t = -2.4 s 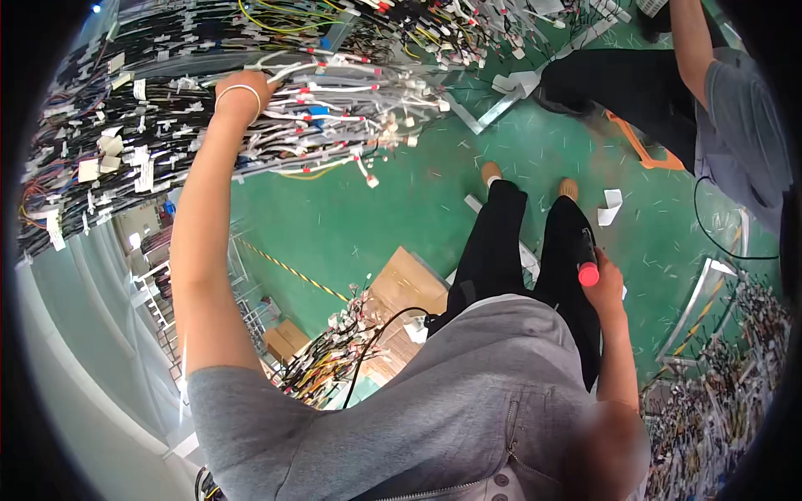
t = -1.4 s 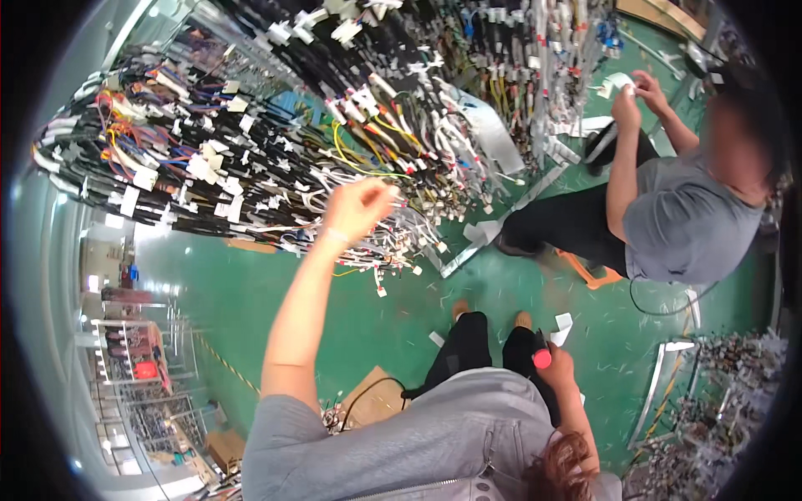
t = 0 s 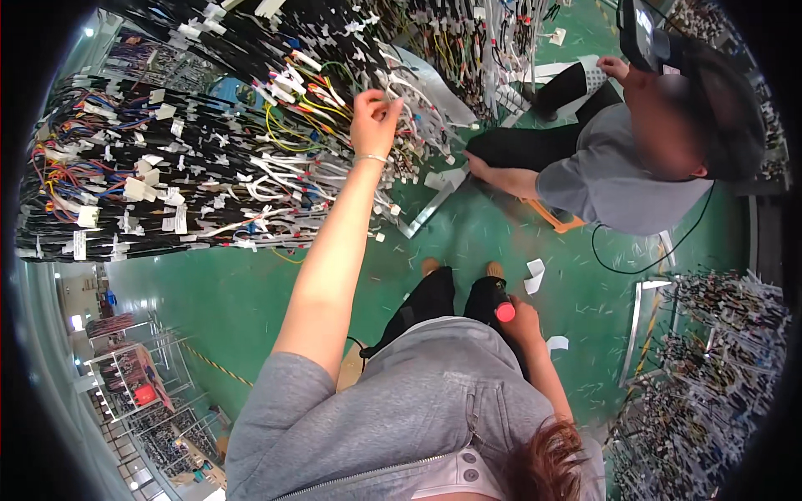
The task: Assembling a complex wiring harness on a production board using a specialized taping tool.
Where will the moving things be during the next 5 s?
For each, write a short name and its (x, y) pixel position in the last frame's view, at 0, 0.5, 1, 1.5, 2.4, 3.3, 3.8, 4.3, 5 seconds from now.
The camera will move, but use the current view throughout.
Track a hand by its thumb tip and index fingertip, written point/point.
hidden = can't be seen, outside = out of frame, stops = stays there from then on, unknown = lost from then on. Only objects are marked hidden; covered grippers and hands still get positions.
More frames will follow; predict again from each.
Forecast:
black cable tie gun with red cap: (503, 304) (511, 303) (505, 283) (465, 257) (472, 256) (519, 270) (518, 269) (510, 278) (405, 190)
wiring harness branch with grey sleeves and white wires: (391, 110) (395, 136) (370, 190) (361, 222) (378, 214) (385, 227) (382, 232) (379, 227) hidden
left hand: (399, 103)/(383, 95) (375, 119)/(369, 118) (369, 179)/(372, 169) (372, 222)/(382, 209) (389, 228)/(401, 207) (380, 224)/(385, 214) (375, 228)/(382, 217) (385, 227)/(387, 219) (349, 175)/(325, 162)
right hand: (502, 310)/(508, 296) (506, 309)/(513, 296) (493, 296)/(485, 287) (455, 263)/(432, 258) (462, 254)/(441, 264) (510, 273)/(497, 278) (514, 272)/(498, 278) (511, 282)/(518, 270) (392, 204)/(400, 173)

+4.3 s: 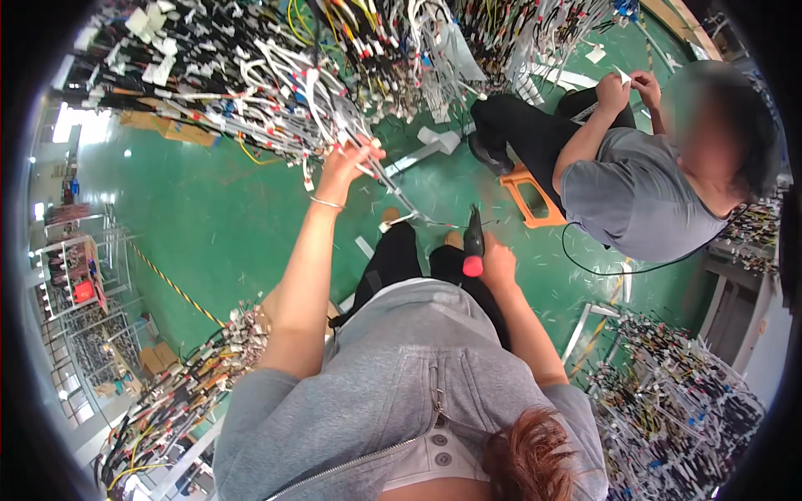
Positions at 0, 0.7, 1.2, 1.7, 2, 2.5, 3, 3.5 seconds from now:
black cable tie gun with red cap: (474, 243) (398, 117) (380, 140) (364, 162) (355, 174) (353, 165) (446, 173) (462, 168)
wiring harness bundle with grey sleeves and white connectors: hidden (416, 33) (427, 25) (411, 24) (410, 21) (406, 38) (399, 71) (398, 79)
left hand: (365, 145)/(370, 140) (348, 83)/(329, 64) (438, 27)/(426, 15) outside/(406, 4) outside/(405, 11) (399, 37)/(393, 40) (397, 69)/(403, 59) (406, 53)/(398, 63)
right hand: (473, 248)/(484, 238) (381, 126)/(399, 100) (336, 149)/(342, 133) (336, 171)/(342, 161) (344, 171)/(351, 156) (350, 178)/(355, 154) (425, 172)/(435, 144) (439, 164)/(432, 156)

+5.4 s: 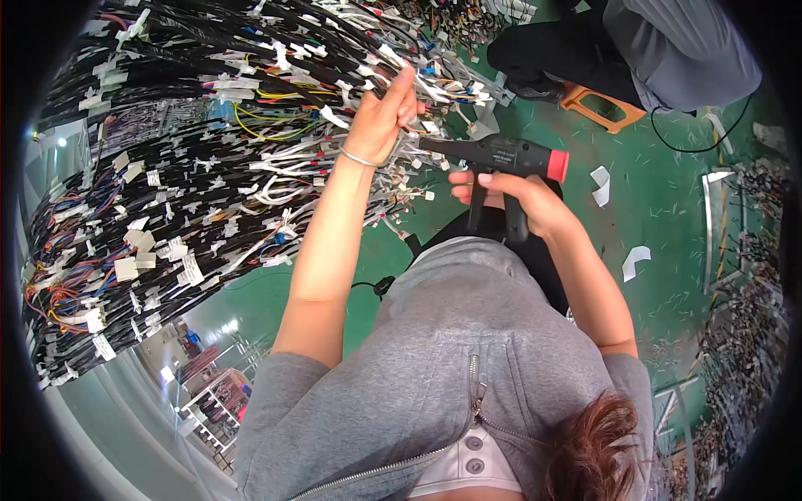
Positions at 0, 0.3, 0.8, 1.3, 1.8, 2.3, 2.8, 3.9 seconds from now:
black cable tie gun with red cap: (504, 155) (499, 146) (494, 220) (513, 163) (500, 184) (506, 169) (506, 172) (505, 141)
wiring harness bundle with grey sleeves and white connectors: (414, 103) (418, 105) (417, 94) (423, 89) (422, 96) (420, 94) (421, 98) (410, 88)
left hand: (407, 71)/(406, 103) (416, 75)/(414, 107) (398, 51)/(410, 63) (404, 43)/(415, 54) (402, 52)/(415, 67) (400, 54)/(414, 73) (400, 55)/(413, 68) (395, 52)/(400, 69)
right hand: (485, 175)/(466, 164) (471, 161)/(463, 165) (488, 215)/(487, 171) (490, 164)/(465, 161) (482, 182)/(473, 161) (487, 172)/(469, 160) (483, 176)/(477, 186) (480, 146)/(466, 126)

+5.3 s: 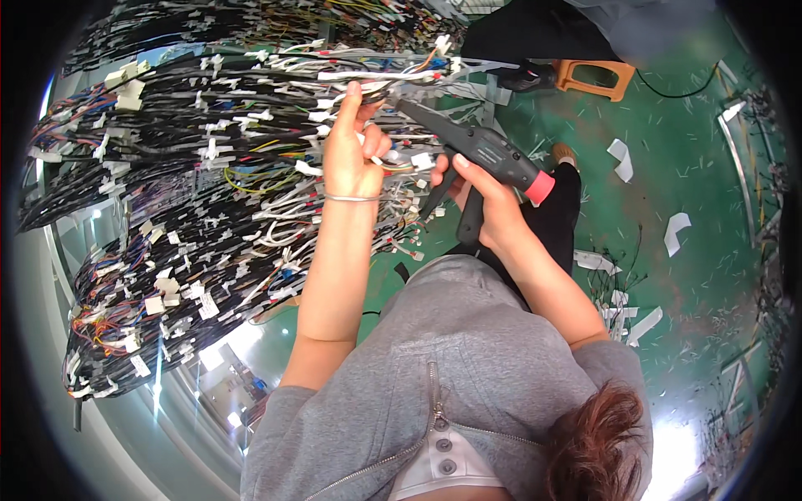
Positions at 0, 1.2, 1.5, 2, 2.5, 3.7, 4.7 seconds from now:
black cable tie gun with red cap: (486, 150) (486, 182) (507, 217) (567, 205) (614, 196) (626, 186) (674, 227)
wiring harness bundle with grey sleeves and white connectors: (376, 110) (374, 121) (379, 142) (399, 120) (422, 138) (458, 161) (515, 132)
left hand: (350, 85)/(365, 91) (348, 102)/(362, 109) (344, 100)/(362, 101) (392, 123)/(381, 95) (389, 170)/(388, 117) (465, 146)/(476, 147) (537, 114)/(522, 109)
right hand: (458, 160)/(443, 149) (462, 181)/(443, 182) (508, 212)/(513, 176) (557, 207)/(563, 193) (596, 204)/(601, 197) (610, 206)/(602, 198) (650, 229)/(651, 200)

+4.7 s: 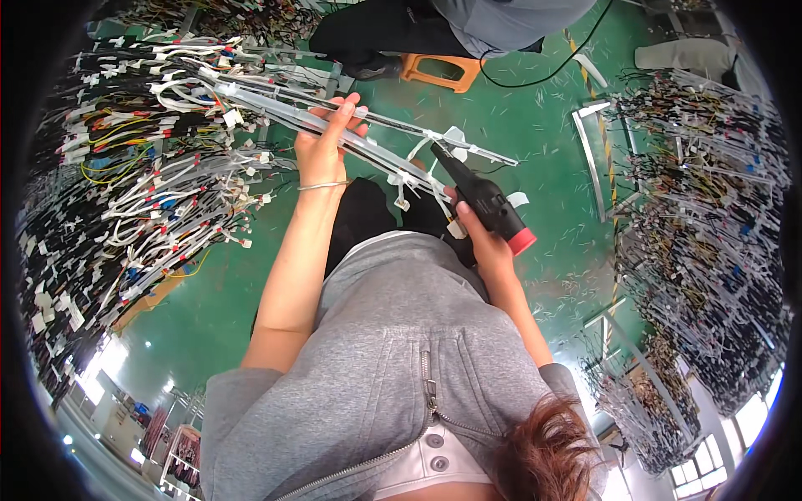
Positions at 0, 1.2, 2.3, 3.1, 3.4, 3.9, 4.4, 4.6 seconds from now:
black cable tie gun with red cap: (486, 203) (504, 210) (478, 173) (474, 185) (485, 217) (465, 183) stops
wiring harness bundle with grey sleeves and white connectors: (328, 123) (320, 134) (302, 138) (300, 140) (316, 127) (332, 114) stops
left hand: (350, 106)/(340, 101) (338, 119)/(333, 112) (303, 130)/(309, 113) (307, 133)/(314, 114) (319, 112)/(319, 100) (334, 100)/(330, 88) stops
right hand: (460, 205)/(463, 180) (478, 215)/(473, 204) (474, 178)/(453, 192) (458, 203)/(450, 200) (468, 230)/(467, 214) (445, 191)/(434, 189) stops

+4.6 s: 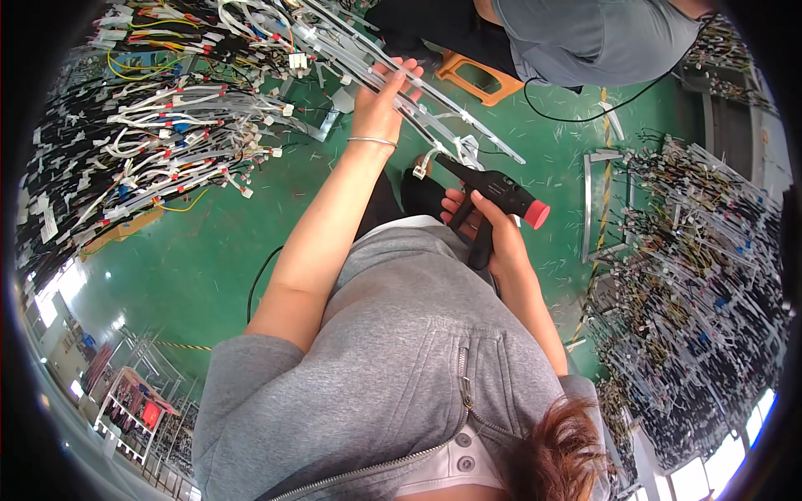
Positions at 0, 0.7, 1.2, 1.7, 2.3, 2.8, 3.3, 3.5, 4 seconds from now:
black cable tie gun with red cap: (496, 190) (494, 189) (464, 203) (275, 116) (194, 179) (196, 163) (189, 176) (187, 185) (187, 204)
wiring harness bundle with grey sleeves and white connectors: (391, 85) (391, 87) (353, 91) (248, 164) (208, 146) (199, 111) (207, 103) (207, 88) (199, 76)
left hand: (401, 71)/(397, 62) (400, 74)/(397, 65) (361, 87)/(360, 78) (276, 167)/(272, 161) (267, 193)/(259, 172) (207, 128)/(191, 120) (251, 107)/(244, 102) (256, 84)/(228, 81) (223, 51)/(194, 68)
right hand: (477, 193)/(463, 185) (474, 189)/(459, 183) (461, 209)/(472, 182) (268, 139)/(265, 90) (214, 188)/(188, 143) (206, 172)/(185, 132) (218, 179)/(187, 137) (215, 175)/(188, 143) (203, 182)/(194, 169)

